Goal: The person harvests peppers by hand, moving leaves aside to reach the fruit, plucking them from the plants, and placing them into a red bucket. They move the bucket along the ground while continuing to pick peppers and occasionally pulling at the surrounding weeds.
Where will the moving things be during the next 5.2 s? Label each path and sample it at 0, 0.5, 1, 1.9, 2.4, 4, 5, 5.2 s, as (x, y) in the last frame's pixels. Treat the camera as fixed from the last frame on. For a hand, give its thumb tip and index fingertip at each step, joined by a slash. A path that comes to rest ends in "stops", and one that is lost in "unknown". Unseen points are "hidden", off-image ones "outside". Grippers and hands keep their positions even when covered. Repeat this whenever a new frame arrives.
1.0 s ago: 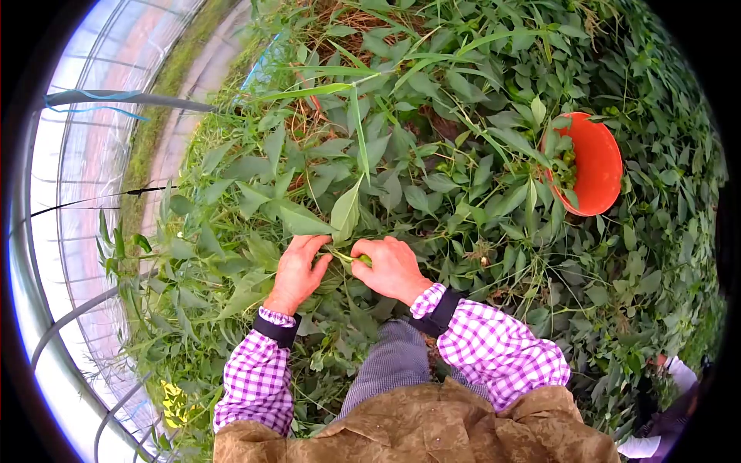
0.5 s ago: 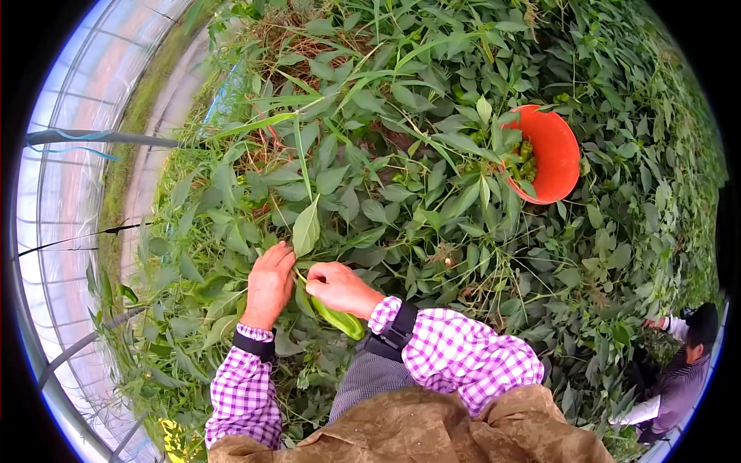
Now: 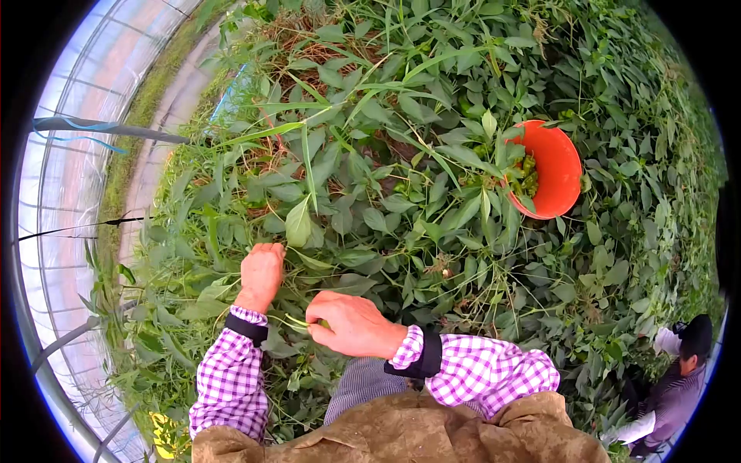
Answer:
green pepper: hidden hidden hidden (476, 221) (531, 158) hidden hidden hidden
long grass weed stalk: (304, 123) (304, 123) (304, 123) (304, 123) (304, 123) (392, 152) (431, 153) (431, 153)
left hand: (278, 255)/(277, 251) (293, 299)/(297, 274) (318, 327)/(318, 310) (328, 268)/(330, 252) (293, 279)/(284, 257) (295, 291)/(287, 269) (275, 287)/(271, 268) (284, 286)/(278, 266)
right hand: (320, 318)/(321, 314) (475, 161)/(475, 154) (406, 190)/(406, 190) (504, 222)/(502, 219) (529, 160)/(537, 145) (391, 135)/(393, 135) (415, 257)/(413, 249) (420, 284)/(415, 272)

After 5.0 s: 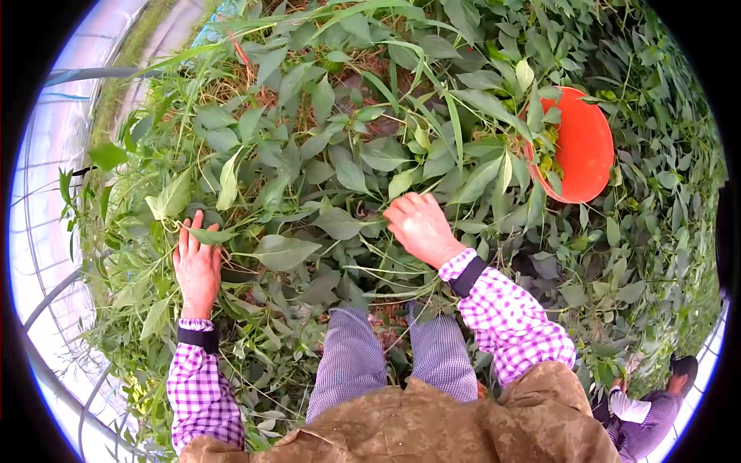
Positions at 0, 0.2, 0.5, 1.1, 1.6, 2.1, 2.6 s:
green pepper: hidden hidden hidden (395, 214) (397, 210) (399, 205) (401, 199)
left hand: (215, 246)/(211, 221) (223, 246)/(216, 220) (251, 247)/(246, 229) (385, 202)/(376, 191) (358, 189)/(354, 178) (377, 210)/(372, 201) (368, 206)/(367, 193)
right hand: (396, 222)/(395, 211) (399, 260)/(394, 242) (431, 215)/(437, 210) (422, 244)/(426, 232) (377, 200)/(380, 184) (385, 216)/(388, 205) (418, 212)/(420, 198)

